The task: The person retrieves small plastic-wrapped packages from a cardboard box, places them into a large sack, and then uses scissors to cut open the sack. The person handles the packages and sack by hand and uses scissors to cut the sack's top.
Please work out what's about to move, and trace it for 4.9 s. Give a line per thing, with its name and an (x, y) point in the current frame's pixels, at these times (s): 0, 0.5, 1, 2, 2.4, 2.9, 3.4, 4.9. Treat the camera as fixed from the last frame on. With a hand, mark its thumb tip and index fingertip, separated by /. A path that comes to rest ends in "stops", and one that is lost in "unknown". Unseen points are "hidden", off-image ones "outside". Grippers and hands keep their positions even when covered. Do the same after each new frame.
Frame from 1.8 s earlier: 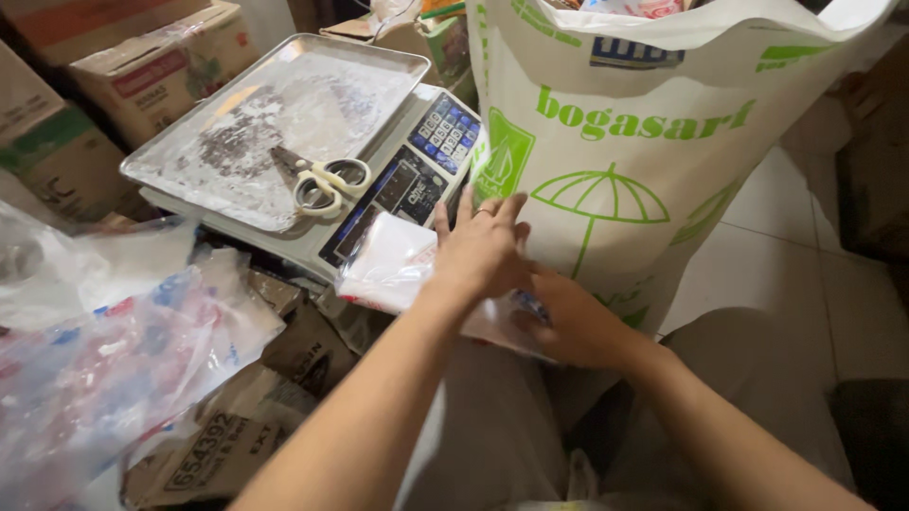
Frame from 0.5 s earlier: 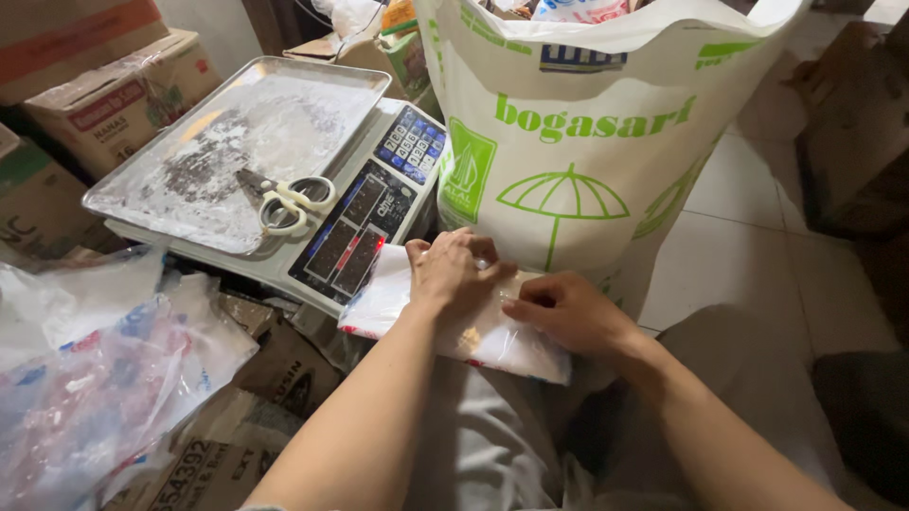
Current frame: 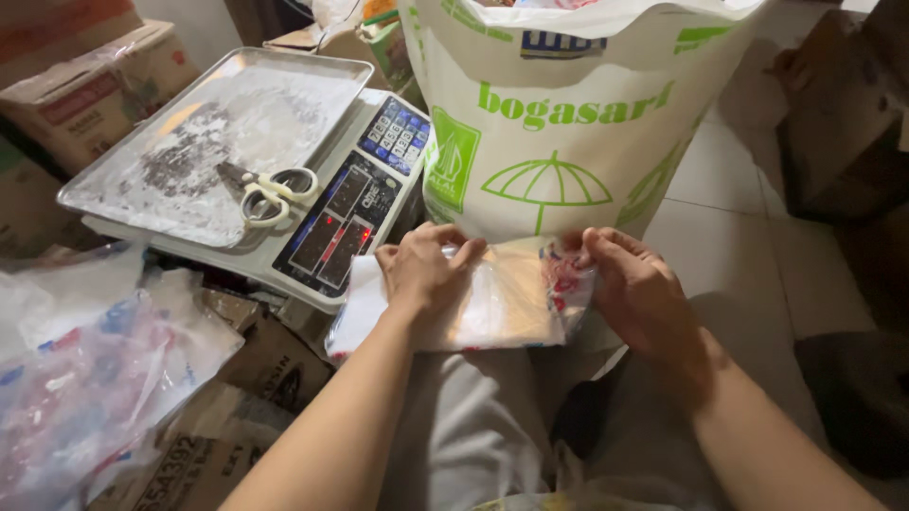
red-and-blue printed pack of plastic bags: (462, 298) (445, 302) (438, 301) (448, 302) (441, 307) (411, 314) (401, 289) outside
left hand: (481, 246)/(465, 251) (488, 243)/(480, 237) (580, 264)/(541, 255) (598, 190)/(535, 175) (586, 232)/(532, 216) (519, 242)/(466, 222) (384, 353)/(373, 283) outside
right hand: (593, 234)/(584, 253) (583, 257)/(571, 225) (599, 214)/(585, 205) (583, 240)/(573, 274) (595, 262)/(571, 261) (550, 254)/(532, 259) (492, 145)/(472, 156) outside

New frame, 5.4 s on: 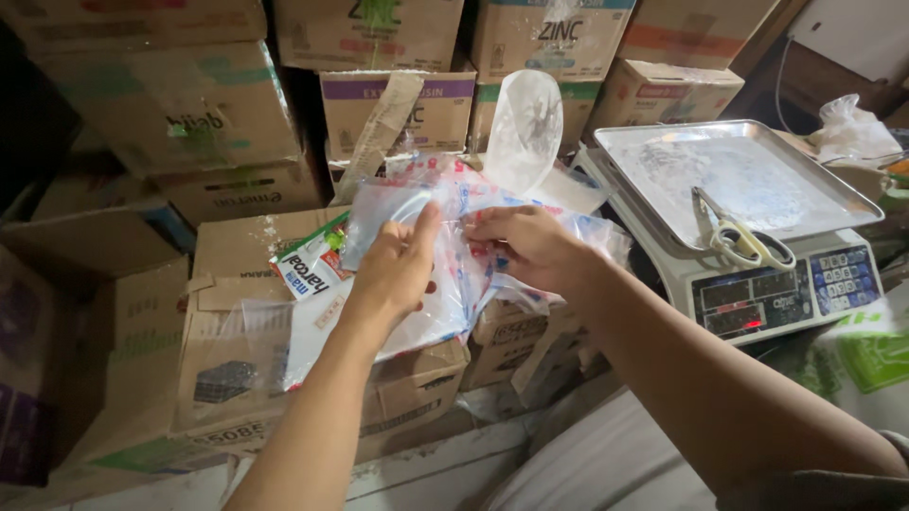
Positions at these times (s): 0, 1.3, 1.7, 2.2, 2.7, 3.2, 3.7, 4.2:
red-and-blue printed pack of plastic bags: (376, 305) (379, 308) (374, 314) (373, 314) (365, 315) (362, 311) (387, 291) (426, 285)
left hand: (434, 214)/(418, 256) (452, 208)/(446, 229) (467, 219)/(459, 234) (479, 220)/(467, 229) (474, 221)/(462, 234) (461, 214)/(452, 231) (480, 322)/(411, 198) (487, 311)/(430, 212)
right hand: (471, 227)/(466, 228) (470, 237)/(457, 253) (459, 267)/(454, 270) (468, 277)/(458, 263) (445, 267)/(438, 263) (428, 241)/(425, 237) (435, 233)/(434, 227) (478, 233)/(478, 227)

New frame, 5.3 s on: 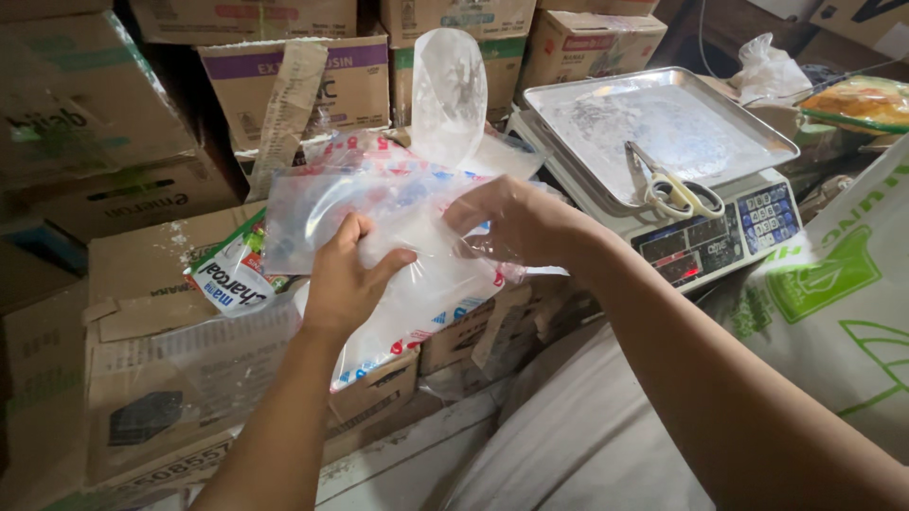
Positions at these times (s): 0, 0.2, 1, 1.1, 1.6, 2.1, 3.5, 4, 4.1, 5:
red-and-blue printed pack of plastic bags: (398, 291) (396, 293) (399, 266) (398, 264) (406, 269) (407, 266) (347, 275) (330, 242) (338, 237) (331, 266)
stack of clear plastic bags: (426, 248) (422, 243) (440, 232) (439, 223) (457, 207) (501, 183) (592, 149) (610, 133) (594, 154) (648, 115)
translucent plastic scoop: (449, 94) (449, 94) (449, 94) (449, 94) (449, 94) (449, 94) (449, 94) (449, 94) (449, 94) (412, 54)
left hand: (417, 253)/(377, 240) (411, 245)/(379, 235) (473, 257)/(436, 168) (467, 255)/(433, 173) (452, 249)/(425, 181) (431, 239)/(406, 203) (372, 235)/(360, 216) (377, 223)/(336, 160) (401, 204)/(358, 138) (422, 98)/(417, 94)
right hand: (465, 254)/(453, 229) (458, 257)/(449, 230) (440, 213)/(449, 195) (437, 214)/(451, 202) (491, 165)/(492, 169) (590, 127)/(579, 133) (732, 145)/(738, 125) (757, 187)/(746, 155) (768, 187)/(761, 153) (814, 156)/(809, 129)

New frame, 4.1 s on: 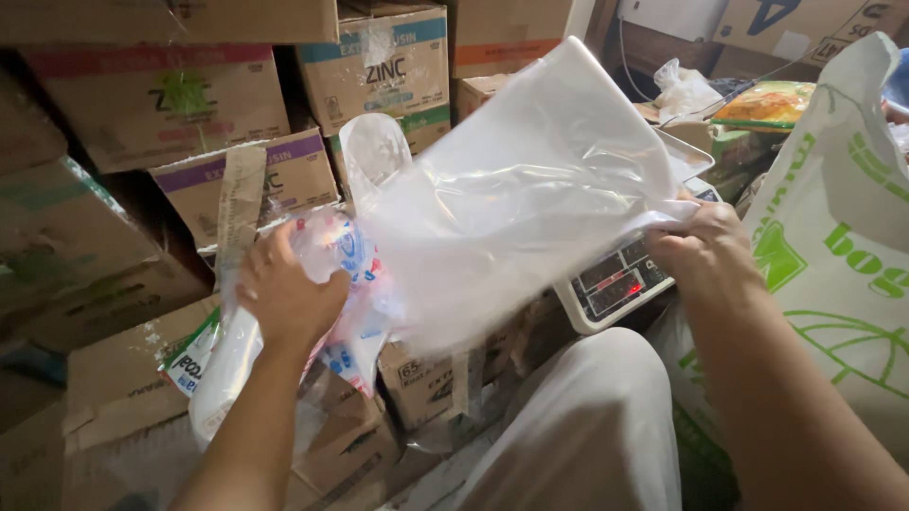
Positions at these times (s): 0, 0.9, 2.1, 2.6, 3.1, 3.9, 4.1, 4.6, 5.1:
red-and-blue printed pack of plastic bags: (277, 319) (270, 372) stops
stack of clear plastic bags: (518, 199) (561, 157) (406, 167) (399, 123) (399, 147) (390, 139) (370, 244) (370, 241) (359, 248)
translucent plastic scoop: (376, 159) (326, 149) (101, 350) (103, 433) stops
left hand: (341, 276)/(292, 225) (342, 183)/(338, 180) (179, 366)/(104, 348) (258, 218)/(259, 212) (256, 211)/(269, 209) (226, 184)/(200, 174) (226, 250)/(231, 245) (219, 262)/(196, 261) (450, 239)/(408, 207)
right hand: (673, 204)/(660, 175) (708, 170)/(699, 147) (562, 180)/(548, 169) (616, 130)/(591, 118) (634, 150)/(602, 143) (572, 55)/(569, 57) (495, 204)/(496, 208) (506, 242)/(515, 255) (507, 215)/(559, 206)

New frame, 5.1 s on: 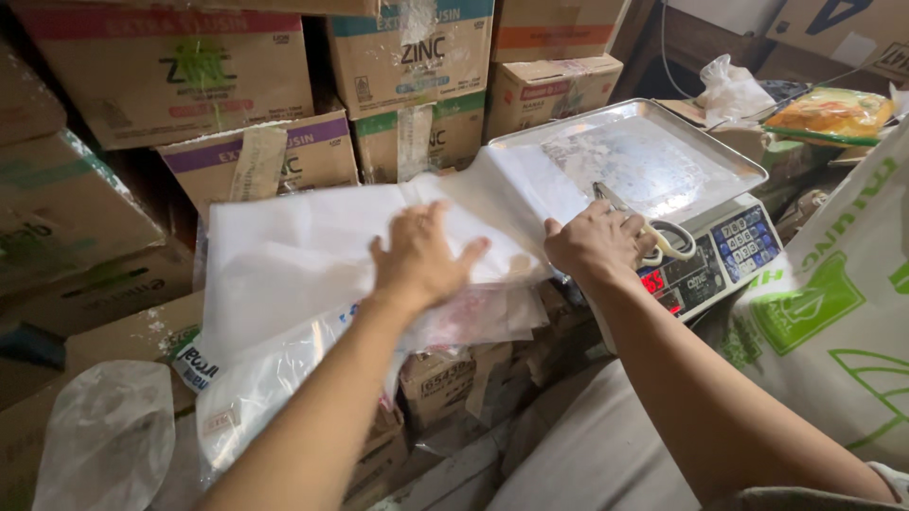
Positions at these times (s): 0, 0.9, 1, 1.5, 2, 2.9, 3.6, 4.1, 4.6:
stack of clear plastic bags: (384, 248) (379, 248) (374, 249) (360, 262) (362, 260) (365, 256) (360, 255) (361, 250) (353, 248)
single clear plastic bag: hidden hidden hidden hidden hidden hidden (483, 236) (588, 186) (639, 206)
left hand: (486, 247)/(439, 206) (542, 290)/(475, 248) (542, 274)/(462, 221) (396, 250)/(414, 256) (369, 249)/(380, 257) (475, 262)/(456, 238) (429, 250)/(393, 230) (395, 255)/(355, 236) (458, 256)/(440, 227)
right hand: (547, 223)/(603, 215) (543, 206)/(551, 200) (515, 201)/(522, 184) (479, 209)/(485, 208) (501, 256)/(527, 257) (513, 241)/(525, 240) (515, 224)/(523, 238) (668, 142)/(647, 149) (759, 177)/(765, 178)

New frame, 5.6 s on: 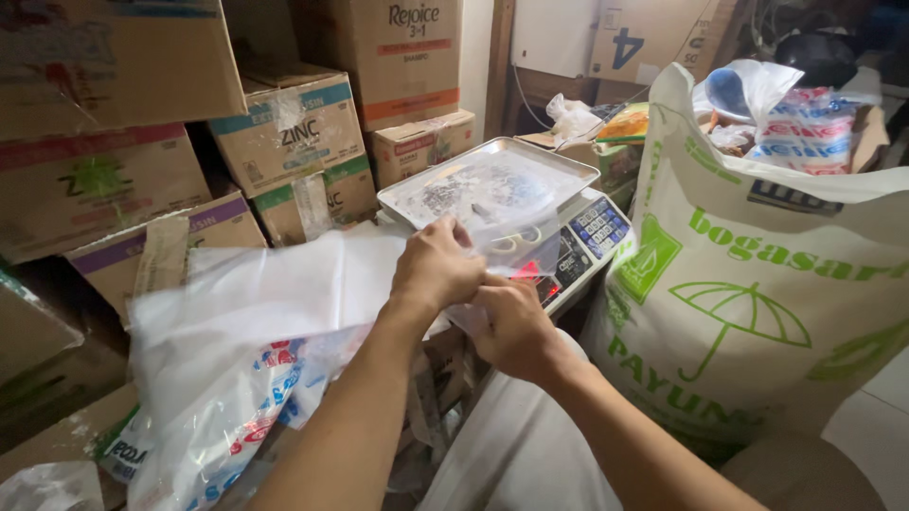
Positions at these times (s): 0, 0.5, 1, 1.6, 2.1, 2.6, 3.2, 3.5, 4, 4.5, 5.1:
single clear plastic bag: (497, 255) (541, 257) (631, 238) (646, 281) (697, 314) (720, 315) (817, 304) (791, 309) (806, 320) (701, 219) (467, 141)
left hand: (486, 255)/(462, 242) (521, 217)/(516, 232) (691, 222)/(617, 206) (620, 253)/(630, 255) (651, 240)/(650, 254) (665, 245)/(665, 257) (758, 278)/(740, 277) (738, 260)/(744, 254) (766, 321)/(795, 264) (658, 207)/(646, 159) (428, 142)/(414, 114)
right hand: (464, 311)/(458, 307) (536, 250)/(517, 256) (659, 232)/(638, 232) (724, 281)/(703, 274) (783, 316)/(741, 290) (794, 327)/(779, 282) outside (858, 317)/(841, 313) (847, 389)/(871, 306) (777, 186)/(779, 195) (533, 194)/(536, 193)

